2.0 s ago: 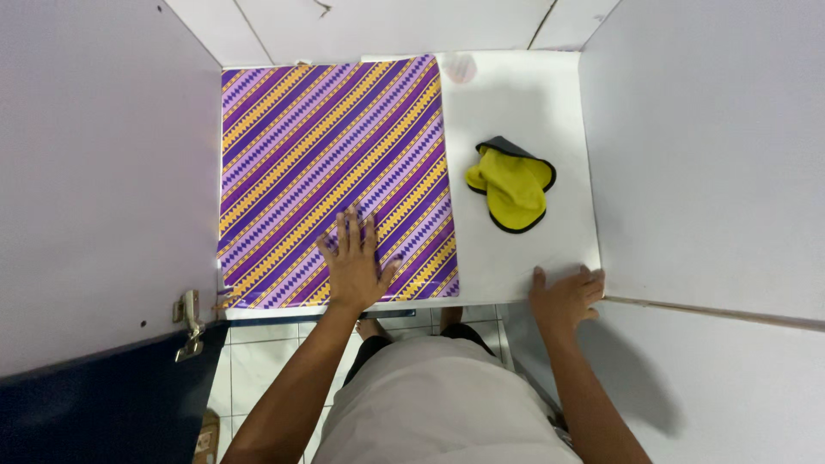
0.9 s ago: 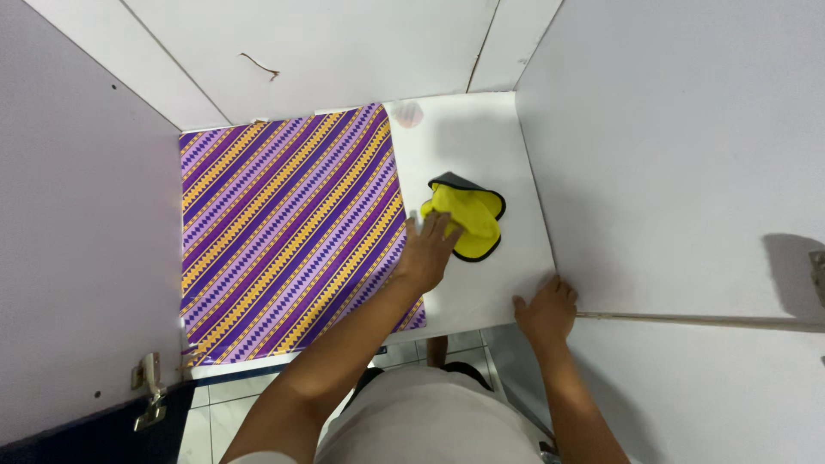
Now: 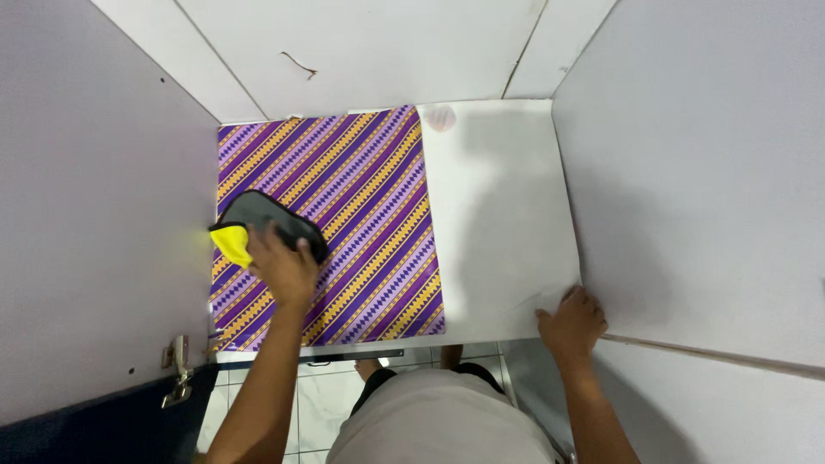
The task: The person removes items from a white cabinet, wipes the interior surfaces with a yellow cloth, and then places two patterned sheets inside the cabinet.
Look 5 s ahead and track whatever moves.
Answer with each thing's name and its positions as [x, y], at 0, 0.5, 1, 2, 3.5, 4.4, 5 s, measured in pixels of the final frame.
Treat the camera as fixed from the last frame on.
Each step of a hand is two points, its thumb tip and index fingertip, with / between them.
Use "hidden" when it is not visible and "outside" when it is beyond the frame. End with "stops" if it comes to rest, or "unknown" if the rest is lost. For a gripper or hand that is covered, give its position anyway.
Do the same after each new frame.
geometric patterned sheet with white back: [500, 219] [499, 221] [544, 221] [473, 241] [450, 206] [452, 224] [450, 222]
left hand: [303, 239]/[272, 223] [389, 297]/[366, 262] [385, 299]/[361, 262] [354, 288]/[357, 283] [387, 335]/[378, 296] [391, 374]/[392, 336] [376, 350]/[386, 331]
right hand: [539, 314]/[575, 296] [572, 280]/[577, 278] [696, 253]/[687, 245] [359, 346]/[361, 313] [516, 328]/[520, 288] [515, 365]/[521, 345] [537, 336]/[533, 329]

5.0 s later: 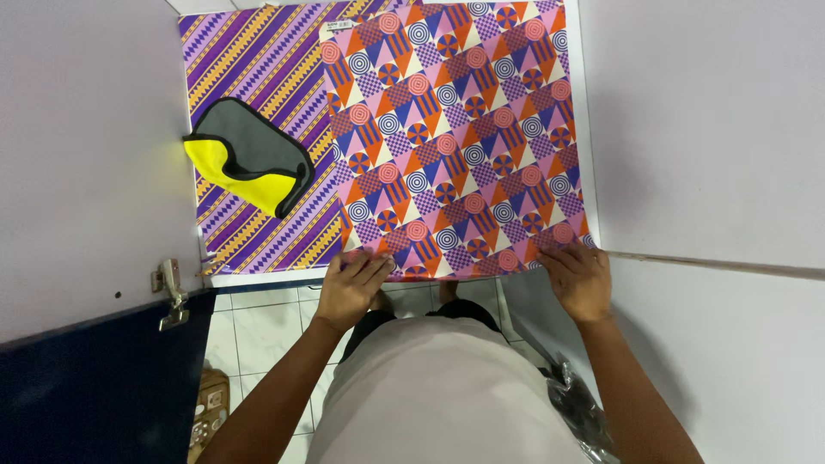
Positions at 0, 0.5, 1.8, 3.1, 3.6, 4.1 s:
left hand: [380, 279]/[390, 260] [390, 261]/[394, 248] [421, 252]/[395, 206] [430, 189]/[403, 132] [429, 186]/[402, 127] [425, 187]/[403, 133]
right hand: [547, 263]/[543, 255] [564, 244]/[559, 239] [514, 240]/[543, 207] [436, 130]/[447, 87] [508, 36]/outside [477, 143]/[498, 108]

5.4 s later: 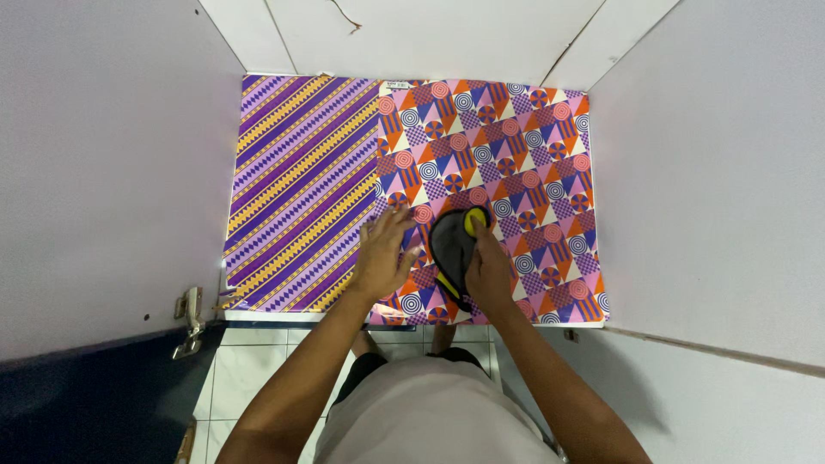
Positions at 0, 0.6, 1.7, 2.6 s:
yellow and grey cloth: [459, 251] [457, 225] [411, 121] [562, 284]
left hand: [419, 251]/[417, 221] [420, 240]/[397, 199] [428, 230]/[394, 186] [430, 241]/[398, 195]
right hand: [476, 242]/[479, 216] [426, 242]/[420, 206] [389, 120]/[385, 88] [528, 280]/[551, 251]

